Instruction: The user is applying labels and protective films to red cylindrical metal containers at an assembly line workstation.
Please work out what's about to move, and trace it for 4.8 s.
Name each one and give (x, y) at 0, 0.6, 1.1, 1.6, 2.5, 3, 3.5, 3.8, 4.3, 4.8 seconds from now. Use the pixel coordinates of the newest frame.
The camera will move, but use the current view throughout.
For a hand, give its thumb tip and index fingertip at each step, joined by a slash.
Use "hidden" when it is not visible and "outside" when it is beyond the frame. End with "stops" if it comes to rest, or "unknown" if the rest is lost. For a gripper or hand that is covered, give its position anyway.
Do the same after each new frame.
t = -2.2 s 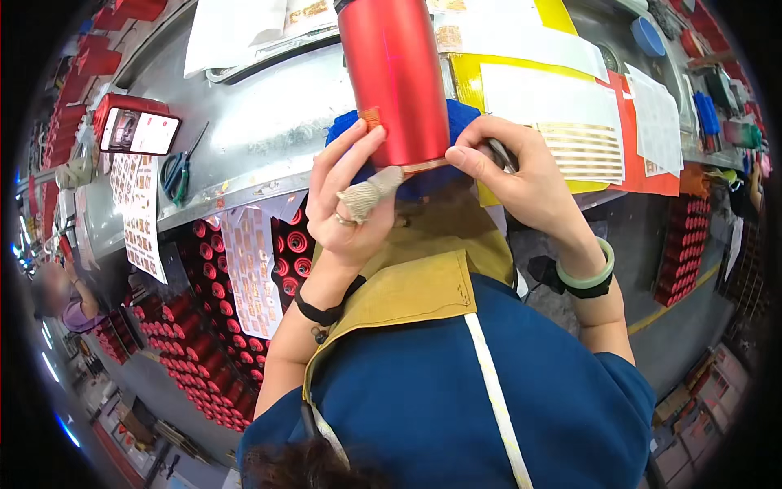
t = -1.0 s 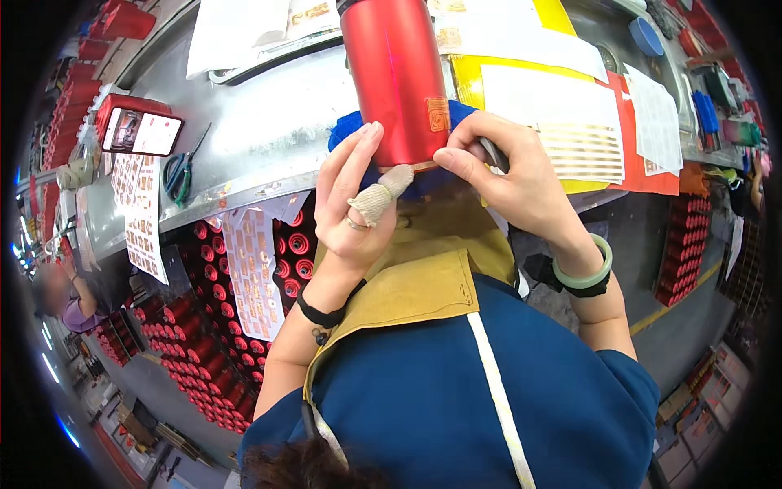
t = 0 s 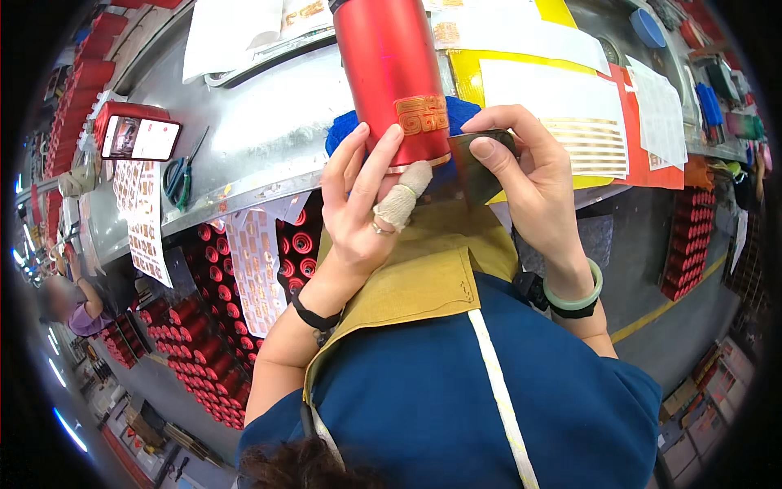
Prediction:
dark scraper card: (479, 165) (507, 135) (443, 165) (441, 168) (437, 172) (437, 172) (434, 181) (433, 179) (598, 147) hidden
left hand: (393, 175)/(418, 161) (408, 172)/(415, 139) (393, 158)/(375, 114) (389, 163)/(354, 112) (402, 152)/(413, 97) (400, 155)/(358, 96) (404, 151)/(364, 91) (399, 155)/(354, 94) (403, 159)/(385, 88) (406, 156)/(397, 91)
right hand: (475, 145)/(469, 134) (512, 143)/(510, 121) (464, 196)/(452, 182) (468, 191)/(452, 180) (469, 190)/(455, 180) (473, 182)/(457, 173) (475, 184)/(461, 179) (478, 179)/(463, 174) (550, 145)/(569, 116) (639, 145)/(640, 147)

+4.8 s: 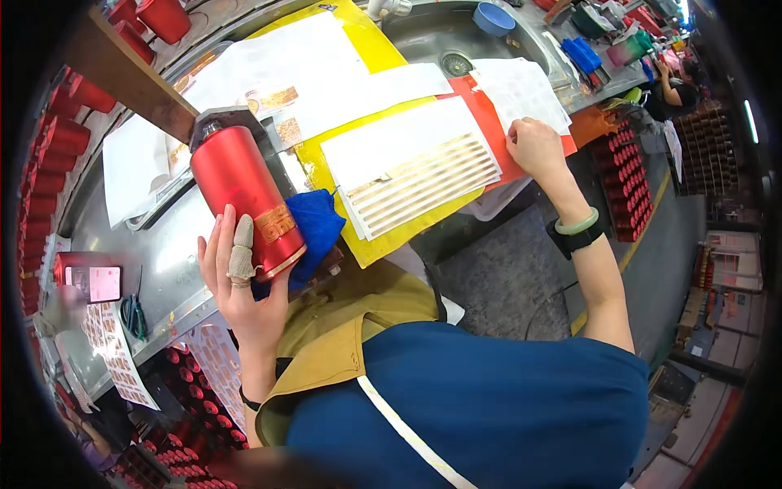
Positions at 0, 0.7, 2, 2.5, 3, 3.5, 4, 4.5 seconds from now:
dark scraper card: hidden hidden hidden hidden hidden (326, 70) (256, 119) (263, 117)
translucent white cover film: (520, 94) (550, 66) (553, 55) hidden hidden hidden hidden hidden
gold Chinese-character decal: hidden hidden (495, 84) (456, 67) (404, 48) (261, 124) (240, 174) (243, 181)
left hand: (282, 256)/(247, 215) (282, 257)/(248, 218) (285, 261)/(253, 221) (284, 262)/(214, 221) (299, 273)/(231, 215) (289, 263)/(223, 202) (249, 192)/(225, 166) (253, 196)/(227, 169)
right hand: (512, 137)/(515, 138) (555, 94)/(562, 93) (489, 82)/(487, 77) (455, 72)/(455, 65) (420, 32)/(414, 27) (276, 95)/(266, 91) (229, 141)/(218, 137) (229, 149)/(222, 131)

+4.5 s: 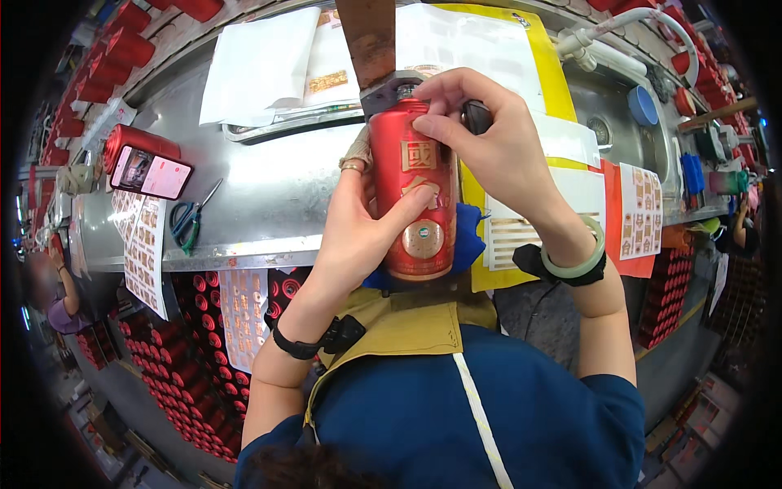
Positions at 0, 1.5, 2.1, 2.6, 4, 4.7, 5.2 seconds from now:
dark scraper card: (477, 117) (475, 118) (500, 140) (480, 150) (483, 86) (446, 169) (458, 154)
gold Chinese-character decal: (419, 165) (417, 167) (417, 167) (417, 169) (409, 165) (400, 161) (421, 158)
left hand: (430, 190)/(393, 136) (432, 193)/(395, 139) (425, 184)/(393, 135) (396, 143)/(379, 108) (401, 160)/(389, 122) (448, 202)/(390, 130) (408, 158)/(404, 129)
right hand: (422, 126)/(420, 102) (423, 125)/(419, 99) (454, 106)/(451, 90) (424, 143)/(433, 111) (493, 76)/(466, 60) (460, 166)/(449, 143) (495, 155)/(479, 153)

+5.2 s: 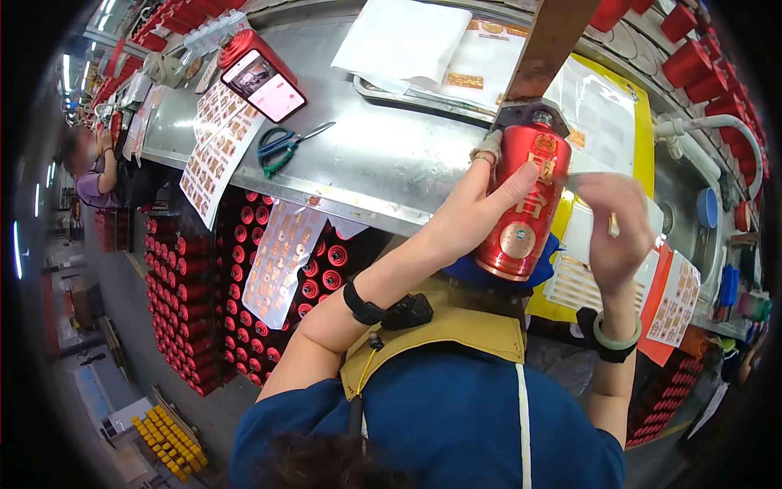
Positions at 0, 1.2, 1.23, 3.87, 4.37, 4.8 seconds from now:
dark scraper card: (567, 183) (574, 208) (574, 208) hidden hidden hidden
left hand: (536, 169)/(525, 147) (518, 185)/(509, 141) (519, 187)/(509, 141) unknown
right hand: (592, 196)/(585, 188) (533, 194)/(555, 162) (533, 194)/(555, 162) (551, 168)/(541, 158) (541, 242)/(530, 242) (511, 231)/(497, 226)

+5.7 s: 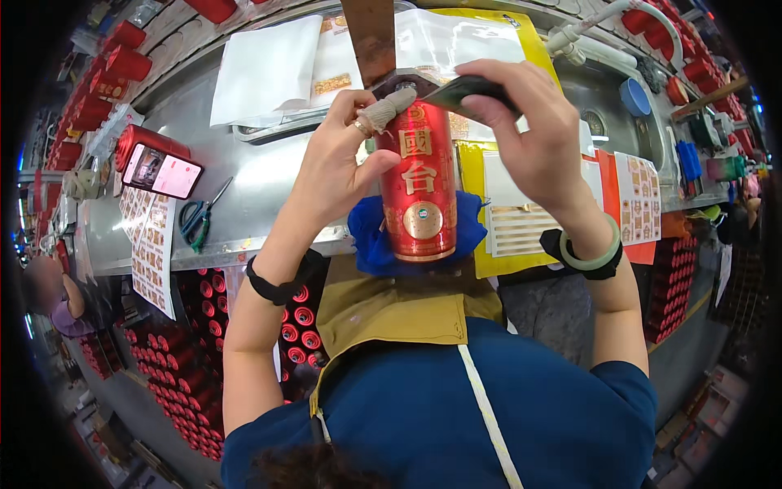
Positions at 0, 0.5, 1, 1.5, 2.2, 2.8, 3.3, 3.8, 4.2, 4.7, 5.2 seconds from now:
dark scraper card: (467, 95) (408, 109) (415, 213) (449, 281) (488, 227) (484, 224) (489, 225) (481, 243) (480, 244) (478, 225) (526, 228)
gold Chinese-character decal: (417, 150) (418, 150) (400, 145) (413, 143) (408, 144) stops
left hand: (410, 162)/(399, 108) (439, 250)/(367, 160) (420, 235)/(371, 166) (433, 242)/(374, 161) (419, 219)/(394, 162) (417, 221)/(402, 185) (423, 222)/(401, 172) unknown
right hand: (473, 104)/(466, 81) (422, 131)/(410, 119) (453, 217)/(430, 215) (471, 266)/(464, 258) (447, 231)/(453, 213) (442, 232)/(451, 215) (448, 233)/(454, 214) (474, 235)/(486, 217) (475, 237)/(484, 220) (491, 230)/(487, 219) (527, 232)/(535, 224)

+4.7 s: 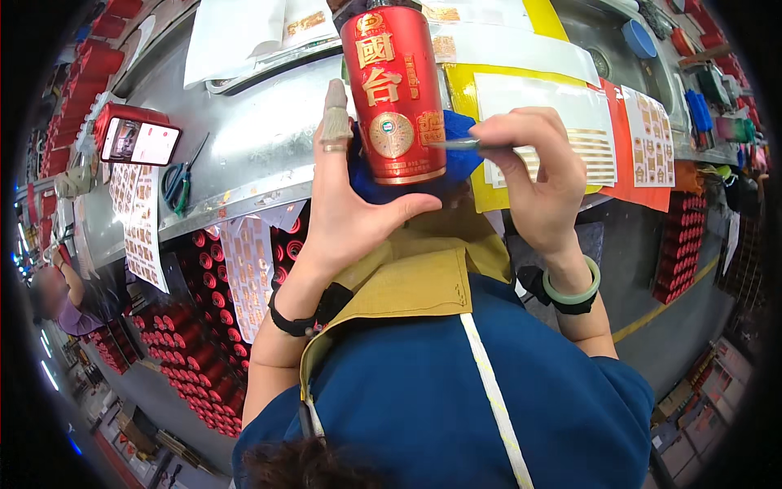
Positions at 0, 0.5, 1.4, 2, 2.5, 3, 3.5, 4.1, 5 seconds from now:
dark scraper card: (470, 144) (528, 147) (523, 141) (492, 82) (407, 88) (412, 75) (418, 62) (439, 91) (547, 107)
gold Chinese-character decal: (376, 59) (378, 59) (383, 57) (425, 53) (428, 52) (431, 52) (382, 58) (352, 64) hidden
left hand: (429, 191)/(353, 90) (405, 175)/(432, 163) (387, 177)/(374, 160) (402, 175)/(344, 124) (408, 168)/(350, 108) (406, 172)/(350, 113) (410, 167)/(338, 97) (396, 173)/(357, 111) (404, 164)/(333, 92)
right hand: (487, 151)/(479, 135) (530, 153)/(538, 139) (529, 146)/(540, 122) (502, 88)/(506, 67) (444, 112)/(422, 96) (407, 155)/(376, 148) (441, 89)/(429, 84) (450, 119)/(432, 112) (537, 100)/(543, 68)

